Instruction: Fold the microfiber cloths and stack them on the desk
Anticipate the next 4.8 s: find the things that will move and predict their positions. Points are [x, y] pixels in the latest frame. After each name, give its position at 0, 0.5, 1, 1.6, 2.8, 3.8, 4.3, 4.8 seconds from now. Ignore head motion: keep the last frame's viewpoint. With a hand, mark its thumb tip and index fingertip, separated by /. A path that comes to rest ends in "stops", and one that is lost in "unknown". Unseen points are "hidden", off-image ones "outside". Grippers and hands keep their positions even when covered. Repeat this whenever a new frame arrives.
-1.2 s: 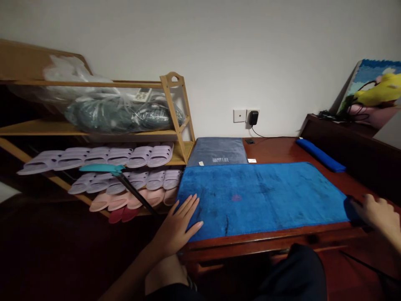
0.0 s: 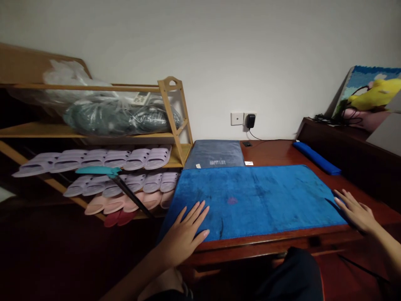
stained blue microfiber cloth: [254, 199] [254, 199] [259, 201] [260, 199] [259, 203] [296, 179] [288, 159] [278, 152]
left hand: [206, 231]/[212, 209] [254, 164]/[255, 165] [256, 169]/[254, 166] [256, 161]/[253, 162] [246, 133]/[246, 130] [238, 116]/[240, 108] [235, 110]/[237, 107] [229, 102]/[229, 102]
right hand: [337, 203]/[335, 192] [299, 252]/[295, 232] [274, 248]/[275, 226] [276, 248]/[274, 232] [343, 207]/[353, 202] unknown

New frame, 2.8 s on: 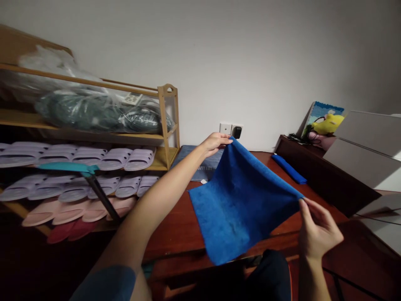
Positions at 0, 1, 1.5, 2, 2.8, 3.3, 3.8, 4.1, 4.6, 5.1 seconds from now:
stained blue microfiber cloth: [241, 201] [269, 176] [265, 163] [259, 158] [252, 161] [252, 160] [242, 202] [230, 233] [219, 219] [217, 217]
left hand: [234, 142]/[233, 140] [229, 129]/[231, 122] [227, 123]/[228, 121] [222, 116]/[222, 116] [214, 112]/[210, 121] [206, 103]/[203, 112] [166, 122]/[168, 133] [165, 150]/[168, 160] [190, 160]/[185, 167] [195, 171]/[189, 177]

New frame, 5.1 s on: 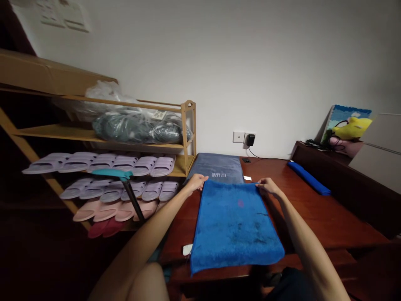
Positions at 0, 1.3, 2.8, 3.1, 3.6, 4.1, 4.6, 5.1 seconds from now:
stained blue microfiber cloth: [233, 224] [231, 212] stops
left hand: [212, 177]/[205, 183] [227, 184]/[225, 176] [213, 242]/[217, 216] [213, 226]/[216, 205] [209, 190]/[209, 186] [205, 175]/[205, 174] [205, 174]/[206, 174] [206, 178]/[206, 178]
right hand: [254, 185]/[258, 187] [227, 184]/[228, 176] [251, 240]/[249, 214] [254, 224]/[250, 205] [251, 189]/[250, 184] [249, 178]/[249, 178] [248, 177]/[247, 176] [244, 178]/[245, 179]

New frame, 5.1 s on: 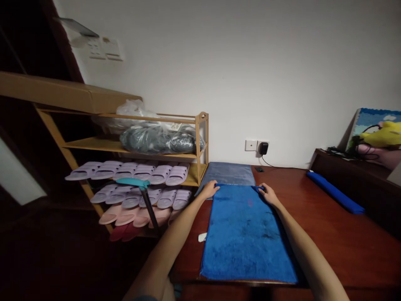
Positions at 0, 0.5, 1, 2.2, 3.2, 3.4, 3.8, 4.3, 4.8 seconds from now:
stained blue microfiber cloth: [244, 231] [249, 246] [255, 253] hidden [221, 185] [225, 182] [228, 182] stops
left hand: [218, 188]/[219, 188] [218, 194]/[219, 193] [221, 190]/[216, 192] [200, 144]/[198, 147] [208, 143]/[205, 147] [208, 150]/[207, 151] [213, 161]/[212, 156] [220, 176]/[217, 169] [225, 185]/[222, 178]
right hand: [259, 189]/[259, 190] [263, 195]/[264, 196] [277, 193]/[278, 194] [286, 150]/[287, 150] [263, 148]/[266, 150] [257, 153]/[260, 154] [250, 164]/[251, 161] [240, 180]/[243, 173] [236, 185]/[238, 178]

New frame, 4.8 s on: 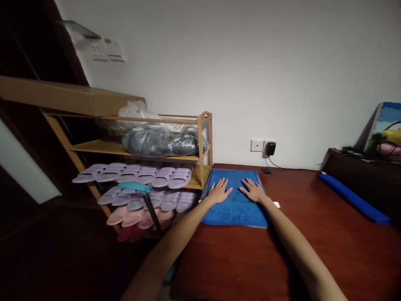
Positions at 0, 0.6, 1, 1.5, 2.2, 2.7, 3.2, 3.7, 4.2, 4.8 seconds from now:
royal blue microfiber cloth: [352, 196] [352, 196] [352, 196] [352, 196] [352, 196] [352, 196] [353, 203] [350, 209] [318, 238] [280, 245]
left hand: [230, 188]/[227, 180] [237, 210]/[235, 197] [237, 196]/[235, 187] stops
right hand: [242, 188]/[244, 180] [240, 205]/[243, 194] unknown

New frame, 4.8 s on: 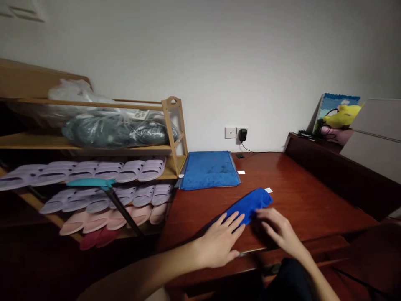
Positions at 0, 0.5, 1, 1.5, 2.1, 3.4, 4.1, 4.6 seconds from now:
royal blue microfiber cloth: [243, 209] [232, 220] [234, 225] [235, 230] [236, 227] [221, 210] [230, 228] [227, 229]
left hand: [243, 252]/[249, 227] [197, 241]/[212, 227] [191, 230]/[200, 221] [201, 242]/[204, 231] [203, 243]/[207, 239] [212, 210]/[220, 198] [223, 247]/[217, 221] [235, 241]/[239, 214]
right hand: [263, 226]/[254, 217] [270, 218]/[260, 212] [270, 208]/[266, 205] [258, 199]/[256, 197] [259, 202]/[256, 199] [198, 249]/[200, 221] [273, 242]/[258, 240] [237, 228]/[235, 206]

